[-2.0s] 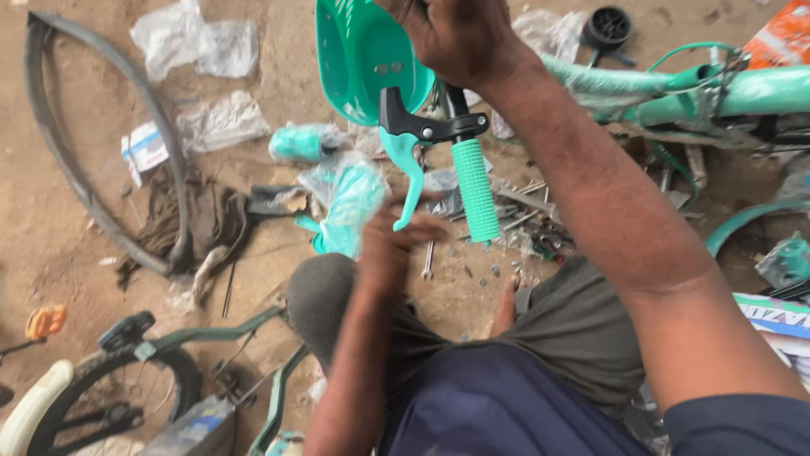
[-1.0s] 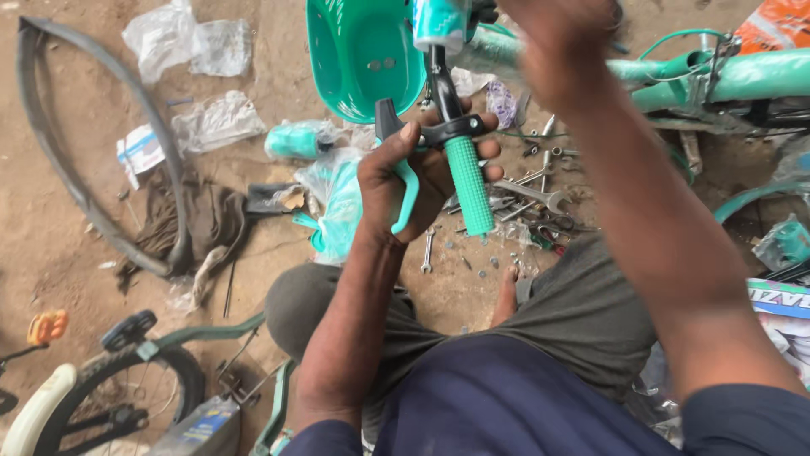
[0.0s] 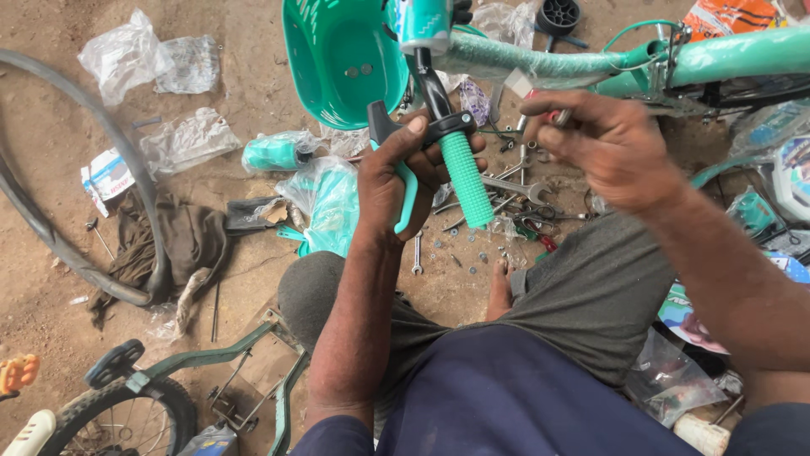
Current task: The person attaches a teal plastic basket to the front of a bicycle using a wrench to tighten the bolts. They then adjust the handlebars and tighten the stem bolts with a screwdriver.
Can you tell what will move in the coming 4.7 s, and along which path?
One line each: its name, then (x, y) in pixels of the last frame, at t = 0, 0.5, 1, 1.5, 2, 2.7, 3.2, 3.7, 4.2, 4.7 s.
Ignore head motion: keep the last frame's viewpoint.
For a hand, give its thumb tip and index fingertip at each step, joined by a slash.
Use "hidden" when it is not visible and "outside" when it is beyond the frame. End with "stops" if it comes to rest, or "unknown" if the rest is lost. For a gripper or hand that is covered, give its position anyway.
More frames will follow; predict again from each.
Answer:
teal children's bicycle with basket: (456, 48) (431, 29) (426, 31) (429, 39) (419, 43) (418, 46) (422, 49) (423, 53) (422, 52) (417, 60)
red-handled T-shaped hex wrench: (538, 101) (483, 105) (501, 69) (498, 104) (495, 137) (481, 145) (474, 150) (465, 118) (502, 92) (526, 168)
left hand: (414, 125)/(447, 112) (419, 130)/(449, 111) (420, 138)/(444, 115) (423, 145)/(439, 121) (421, 156)/(445, 135) (416, 167)/(440, 147) (419, 168)/(443, 146) (419, 172)/(436, 152) (418, 171)/(440, 149) (413, 179)/(444, 147)
right hand: (545, 137)/(524, 110) (519, 81)/(469, 71) (522, 133)/(487, 132) (550, 114)/(504, 116) (449, 136)/(449, 61) (445, 150)/(470, 116) (483, 179)/(518, 137) (550, 147)/(478, 142) (522, 178)/(503, 126) (464, 164)/(518, 145)

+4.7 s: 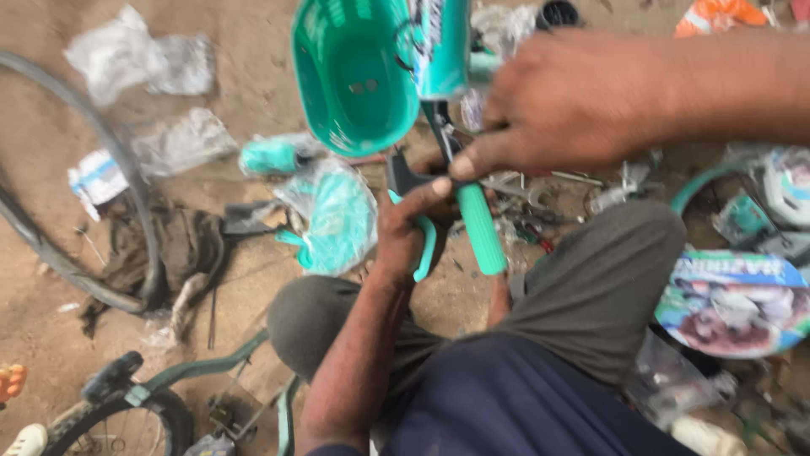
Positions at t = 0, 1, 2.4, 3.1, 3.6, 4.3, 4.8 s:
teal children's bicycle with basket: (443, 61) (446, 63) (435, 103) (455, 223) (450, 218) (444, 229) (442, 231)
red-handled T-shaped hex wrench: (557, 174) (516, 142) (482, 229) (530, 163) (542, 143) (514, 154) (448, 203)
left hand: (438, 184)/(466, 150) (414, 177)/(467, 140) (435, 264)/(448, 244) (436, 183)/(379, 115) (426, 111)/(452, 76) (474, 135)/(473, 134) (463, 146)/(472, 126)
right hand: (493, 170)/(547, 150) (579, 181)/(515, 152) (493, 241)/(484, 214) (530, 169)/(533, 158) (536, 152)/(556, 141) (542, 177)/(528, 159) (496, 188)/(492, 154)

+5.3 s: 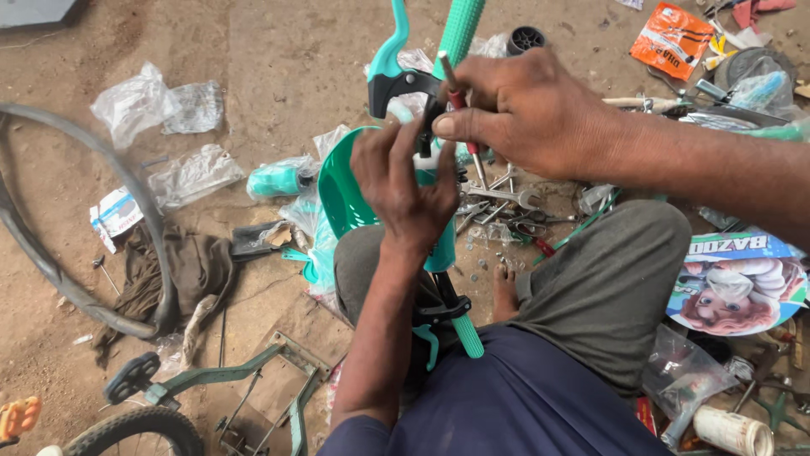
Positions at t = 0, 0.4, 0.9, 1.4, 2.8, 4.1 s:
teal children's bicycle with basket: (440, 241) (438, 215) (442, 213) (441, 213) (437, 205) (437, 208)
red-handled T-shaped hex wrench: (458, 104) (425, 86) (421, 96) (418, 132) (490, 127) (491, 105)
left hand: (451, 133)/(420, 105) (469, 84)/(463, 51) (468, 85)/(463, 72) (464, 90)/(453, 59) (457, 112)/(447, 86) (458, 115)/(459, 105)
right hand: (446, 123)/(460, 98) (503, 116)/(491, 85) (466, 125)/(466, 102) (467, 127)/(477, 99) (508, 136)/(502, 101) (543, 143)/(521, 113)

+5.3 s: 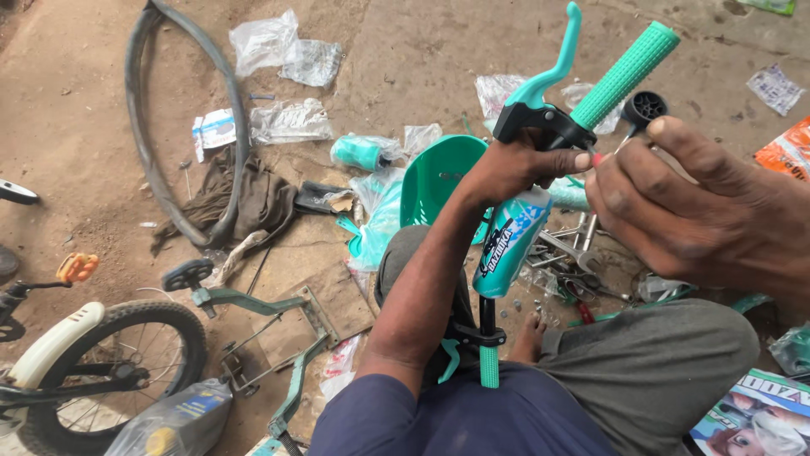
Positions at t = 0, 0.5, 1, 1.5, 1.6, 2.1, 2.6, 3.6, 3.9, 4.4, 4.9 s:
teal children's bicycle with basket: (513, 238) (508, 234) (509, 236) (510, 237) (508, 238) (512, 230) (506, 229) (510, 227) (513, 227) (517, 221) (536, 135)
red-handled T-shaped hex wrench: (600, 160) (574, 143) (595, 158) (553, 183) (551, 181) (596, 142) (594, 185) (699, 157) (752, 175) (575, 239) hidden
left hand: (586, 159)/(579, 152) (563, 157)/(573, 141) (583, 159)/(569, 158) (556, 164)/(561, 155) (553, 166)/(562, 149) (575, 159)/(566, 160) (571, 157)/(557, 159) (572, 165)/(570, 142) (565, 171)/(567, 143) (551, 154)/(543, 132) unknown
right hand: (611, 199)/(603, 162) (535, 138)/(543, 93) (619, 210)/(609, 179) (561, 190)/(537, 146) (524, 179)/(501, 135) (618, 194)/(614, 173) (596, 170)/(590, 154) (676, 165)/(656, 164) (723, 192)/(704, 184) (563, 238)/(579, 219) (570, 159)/(585, 124)

